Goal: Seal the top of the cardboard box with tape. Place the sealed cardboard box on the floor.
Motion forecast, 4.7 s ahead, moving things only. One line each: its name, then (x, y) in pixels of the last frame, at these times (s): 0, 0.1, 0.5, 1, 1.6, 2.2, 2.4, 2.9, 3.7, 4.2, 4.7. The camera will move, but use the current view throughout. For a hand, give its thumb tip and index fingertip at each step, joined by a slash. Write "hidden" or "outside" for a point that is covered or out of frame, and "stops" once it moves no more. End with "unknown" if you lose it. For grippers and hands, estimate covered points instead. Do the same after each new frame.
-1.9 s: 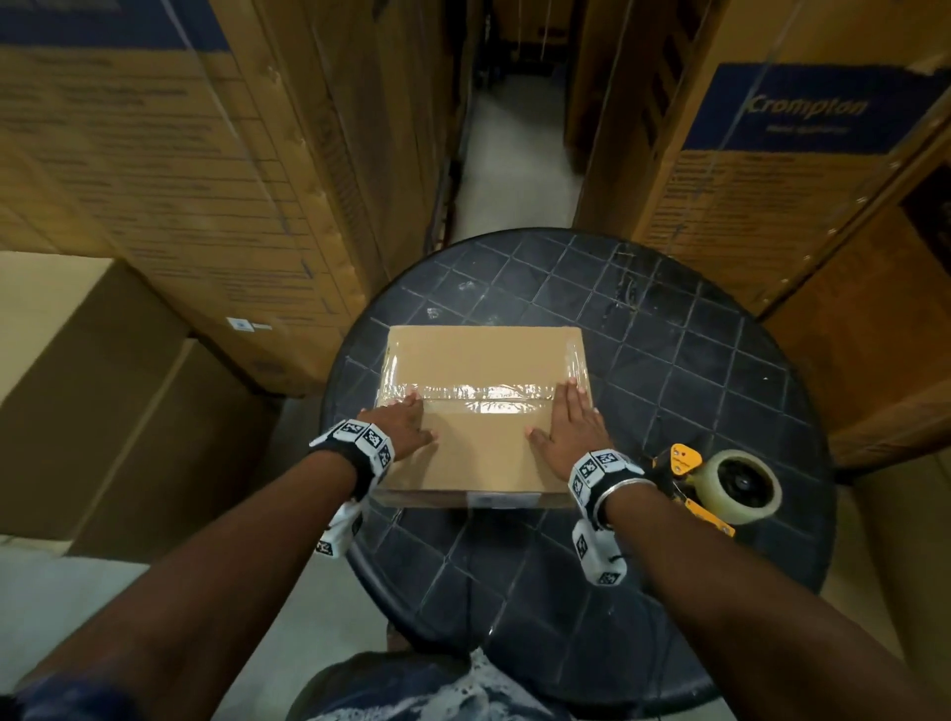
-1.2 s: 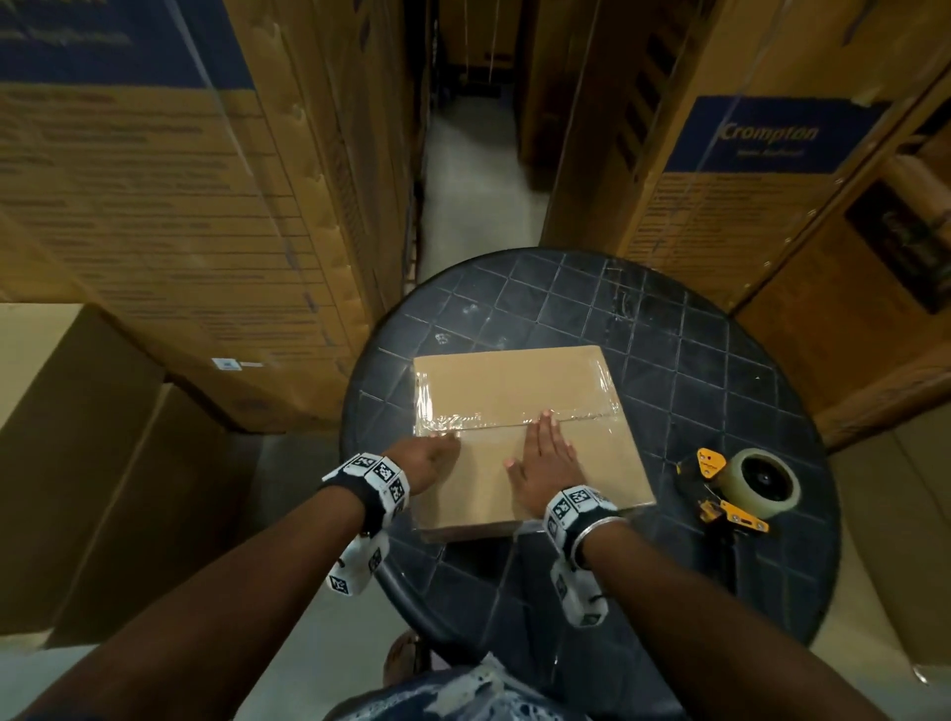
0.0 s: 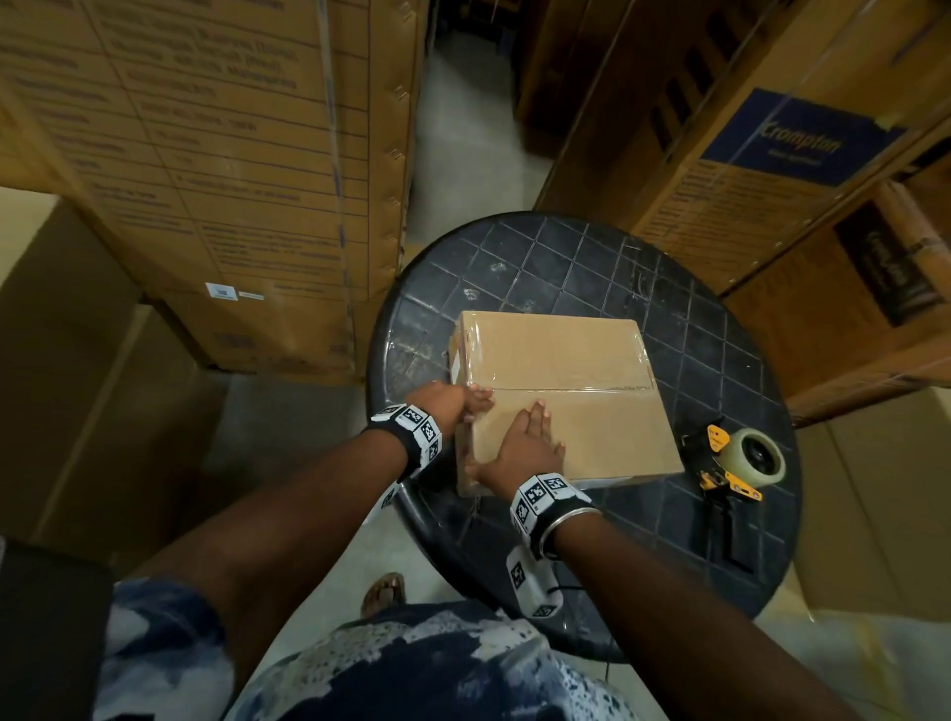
left hand: (485, 415)/(486, 407) (475, 414)/(481, 406) (459, 414)/(481, 402) (471, 412)/(490, 399) (457, 421)/(492, 403) (484, 409)/(476, 362) (483, 409)/(468, 359) (484, 351)/(463, 314) (476, 314)/(466, 324) (477, 309)/(477, 309) (461, 321)/(454, 321)
right hand: (466, 469)/(529, 407) (467, 478)/(530, 407) (475, 497)/(531, 401) (478, 495)/(528, 401) (481, 498)/(529, 406) (491, 491)/(530, 406) (488, 484)/(528, 400) (512, 394)/(522, 368) (504, 399)/(538, 331) (480, 433)/(513, 365) (465, 435)/(490, 384)

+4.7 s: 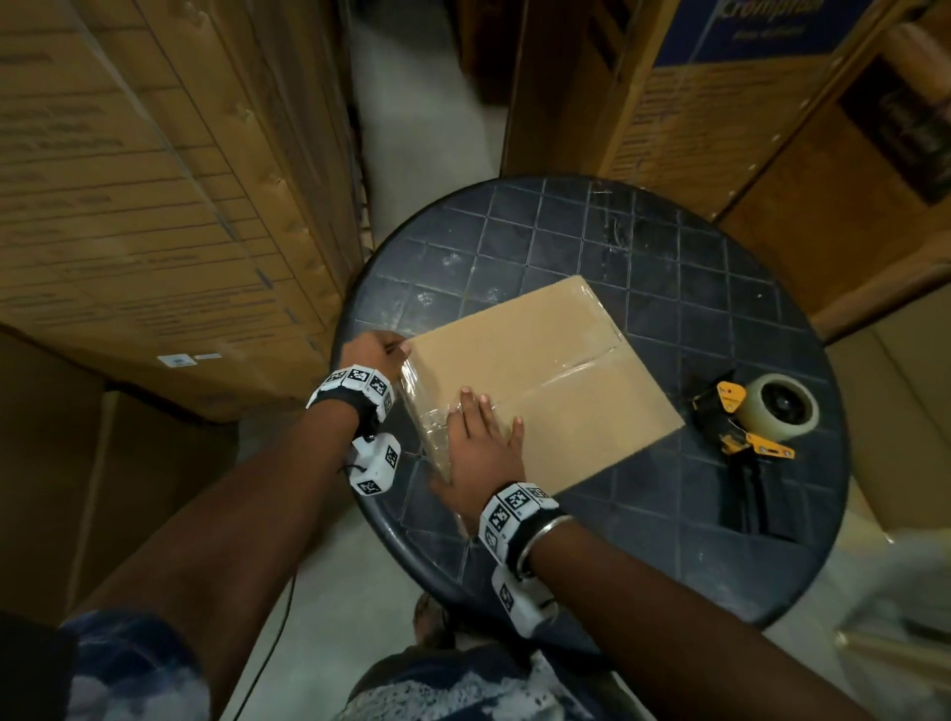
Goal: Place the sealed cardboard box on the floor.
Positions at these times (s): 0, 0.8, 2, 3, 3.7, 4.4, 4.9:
small taped cardboard box: (532, 389) (486, 400) (546, 425) outside outside outside outside
left hand: (404, 344)/(399, 343) (392, 425)/(377, 434) (456, 451)/(445, 432) outside outside outside outside
right hand: (430, 473)/(450, 406) (512, 492)/(505, 441) (618, 458)/(628, 453) outside outside outside outside

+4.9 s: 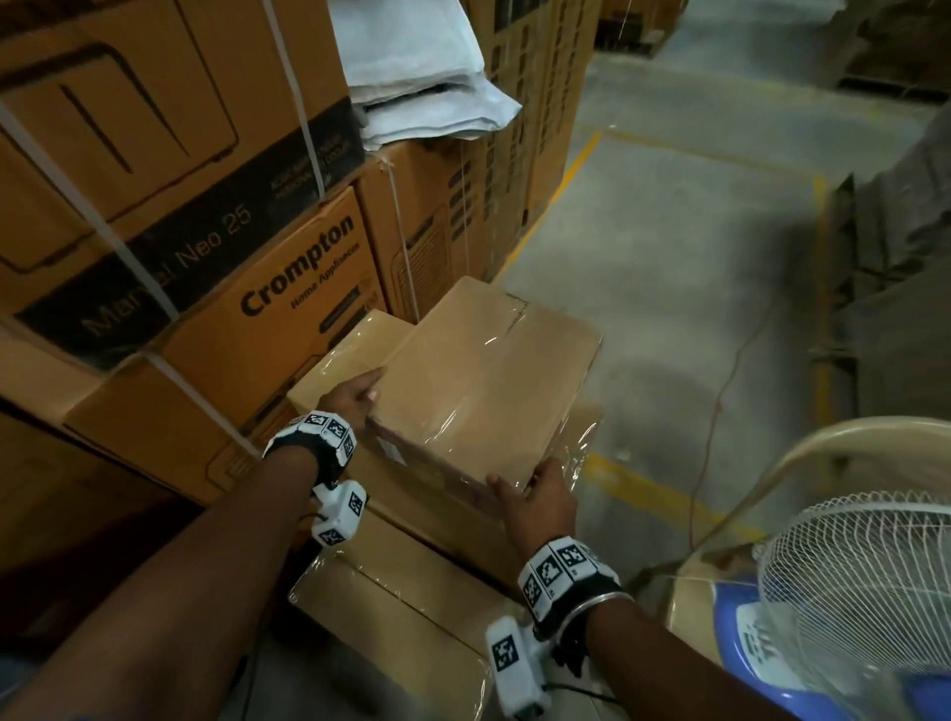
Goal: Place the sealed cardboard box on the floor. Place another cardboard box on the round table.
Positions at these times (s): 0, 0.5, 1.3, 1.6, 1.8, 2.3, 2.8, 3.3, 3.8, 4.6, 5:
small taped cardboard box: (483, 389) (482, 391) (461, 377) stops
left hand: (374, 390)/(383, 371) (369, 424)/(356, 398) outside unknown
right hand: (490, 475)/(526, 462) (505, 498)/(530, 483) outside unknown

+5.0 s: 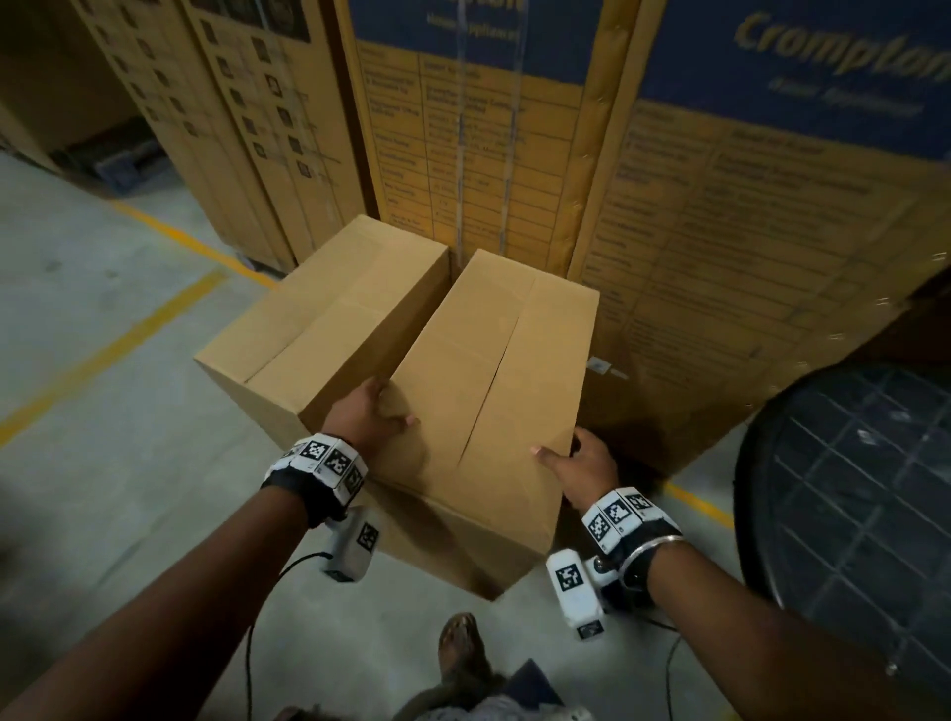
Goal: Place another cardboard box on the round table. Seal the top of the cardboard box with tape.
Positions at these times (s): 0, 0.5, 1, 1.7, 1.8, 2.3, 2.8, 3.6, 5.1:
long plain cardboard box: (487, 398) (710, 453) outside outside outside outside outside outside outside
left hand: (417, 418)/(387, 381) (720, 577)/(648, 497) outside outside outside outside outside outside outside
right hand: (536, 449)/(553, 438) (876, 628)/(901, 573) outside outside outside outside outside outside outside

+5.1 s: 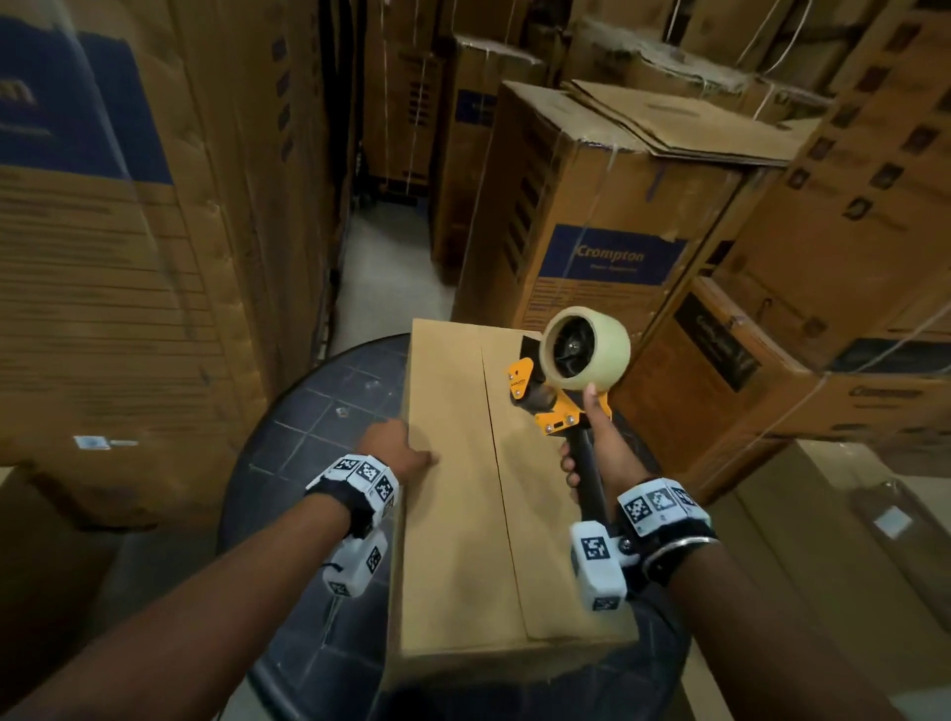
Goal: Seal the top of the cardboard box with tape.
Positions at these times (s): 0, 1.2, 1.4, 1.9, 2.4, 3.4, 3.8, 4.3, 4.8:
long plain cardboard box: (499, 498) (492, 479) (492, 479) (492, 479) (482, 467) (473, 468) (476, 469) (482, 481) (482, 478)
yellow and black tape dispenser: (566, 389) (511, 327) (519, 317) (523, 305) (510, 308) (504, 314) (502, 318) (514, 345) (518, 359)
left hand: (443, 457)/(415, 450) (462, 335)/(469, 340) (464, 333)/(474, 335) (468, 332)/(473, 330) (469, 318)/(466, 323) (454, 333)/(460, 326) (460, 325)/(459, 325) (478, 336)/(463, 327) (471, 333)/(484, 335)
right hand: (585, 385)/(561, 453) (547, 339)/(508, 396) (554, 331)/(512, 385) (549, 323)/(514, 374) (532, 326)/(507, 386) (516, 331)/(493, 392) (515, 331)/(497, 391) (530, 364)/(506, 429) (536, 369)/(512, 436)

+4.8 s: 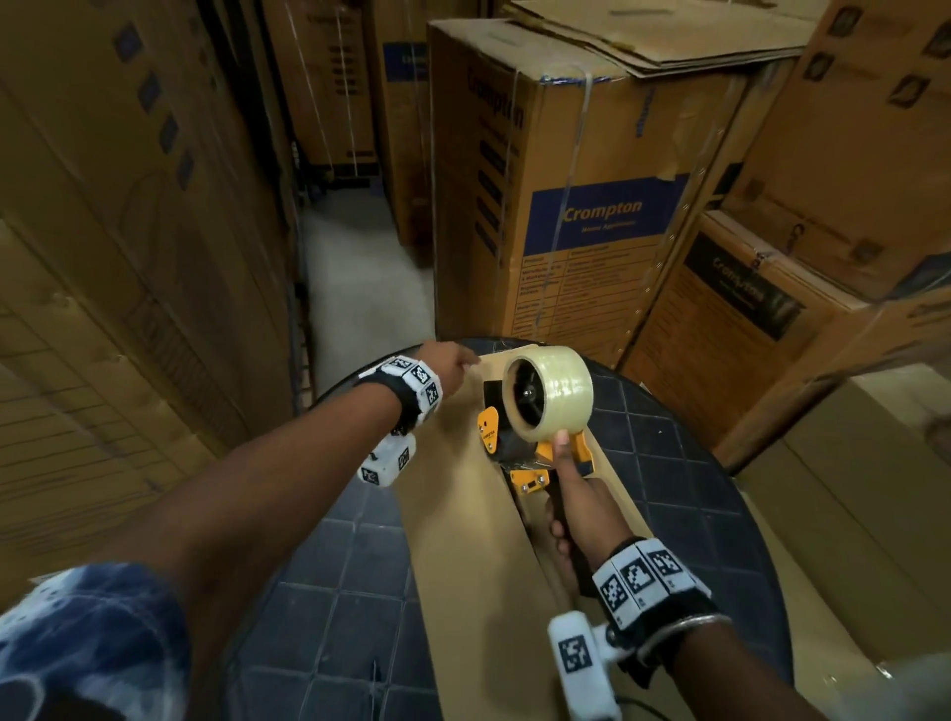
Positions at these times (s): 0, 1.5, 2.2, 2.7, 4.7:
long plain cardboard box: (513, 528) (516, 556) (518, 558) (521, 554) (520, 562)
yellow and black tape dispenser: (538, 437) (556, 510) (556, 521) (589, 600) (646, 715)
left hand: (461, 368)/(477, 364) (495, 456)/(508, 423) (497, 468)/(502, 429) (502, 472)/(506, 431) (529, 595)/(535, 543)
right hand: (561, 429)/(547, 516) (578, 516)/(574, 603) (578, 524)/(582, 617) (622, 620)/(609, 682) outside

